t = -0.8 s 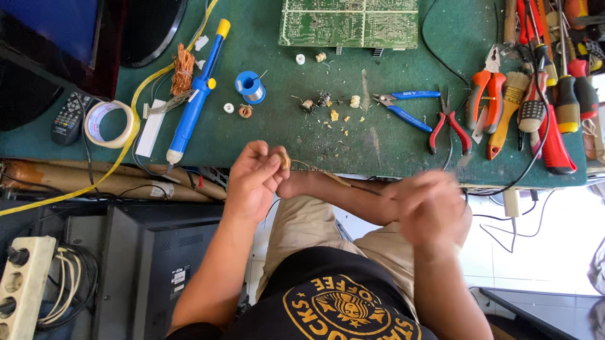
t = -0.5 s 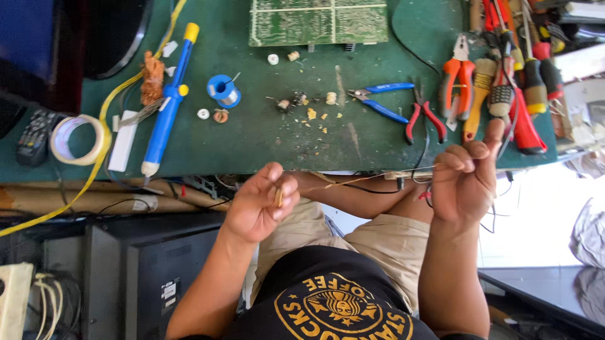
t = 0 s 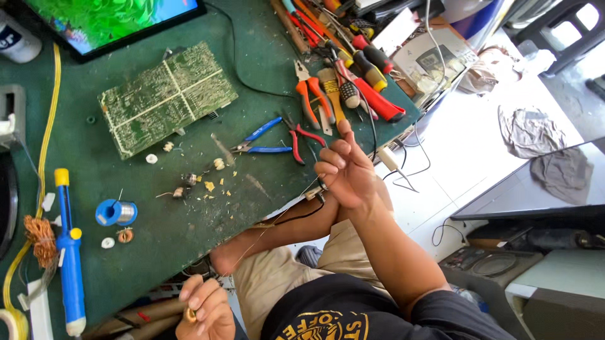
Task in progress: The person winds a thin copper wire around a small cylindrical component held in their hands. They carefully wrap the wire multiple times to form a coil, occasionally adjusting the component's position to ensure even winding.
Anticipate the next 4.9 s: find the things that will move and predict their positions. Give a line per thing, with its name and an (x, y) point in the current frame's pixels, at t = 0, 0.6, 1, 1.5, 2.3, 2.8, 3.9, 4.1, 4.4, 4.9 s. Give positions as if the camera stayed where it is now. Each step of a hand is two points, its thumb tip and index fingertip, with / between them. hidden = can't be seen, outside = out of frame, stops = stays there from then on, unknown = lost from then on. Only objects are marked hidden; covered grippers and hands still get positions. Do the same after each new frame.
small green ring core with copper winding: (191, 314) (197, 290) (226, 254) (255, 263) (266, 264) (269, 261) (265, 265) (260, 268) (260, 270) (257, 258)
thin copper wire strand: (263, 233) (283, 209) (273, 228) (260, 256) (274, 264) (278, 262) (275, 268) (269, 276) (270, 281) (261, 278)
left hand: (198, 327)/(183, 300) (194, 280)/(185, 280) (220, 256)/(207, 261) (248, 265)/(232, 265) (259, 264)/(243, 266) (261, 263)/(246, 265) (266, 271)/(261, 260) (262, 268)/(256, 258) (263, 272)/(255, 255) (258, 262)/(251, 248)
right hand: (351, 137)/(345, 123) (375, 111)/(370, 110) (370, 112)/(366, 108) (265, 252)/(258, 248) (274, 268)/(276, 251) (277, 270)/(280, 252) (273, 265)/(272, 264) (268, 278)/(271, 277) (271, 286)/(271, 280) (258, 283)/(257, 281)

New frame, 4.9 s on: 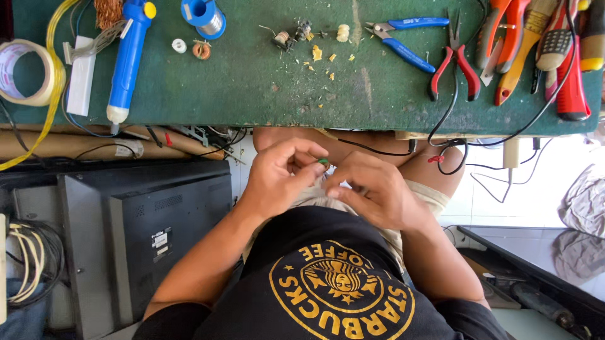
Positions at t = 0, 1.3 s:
thin copper wire strand: (323, 188) (313, 198)
left hand: (322, 169)/(322, 151) (310, 166)/(308, 151)

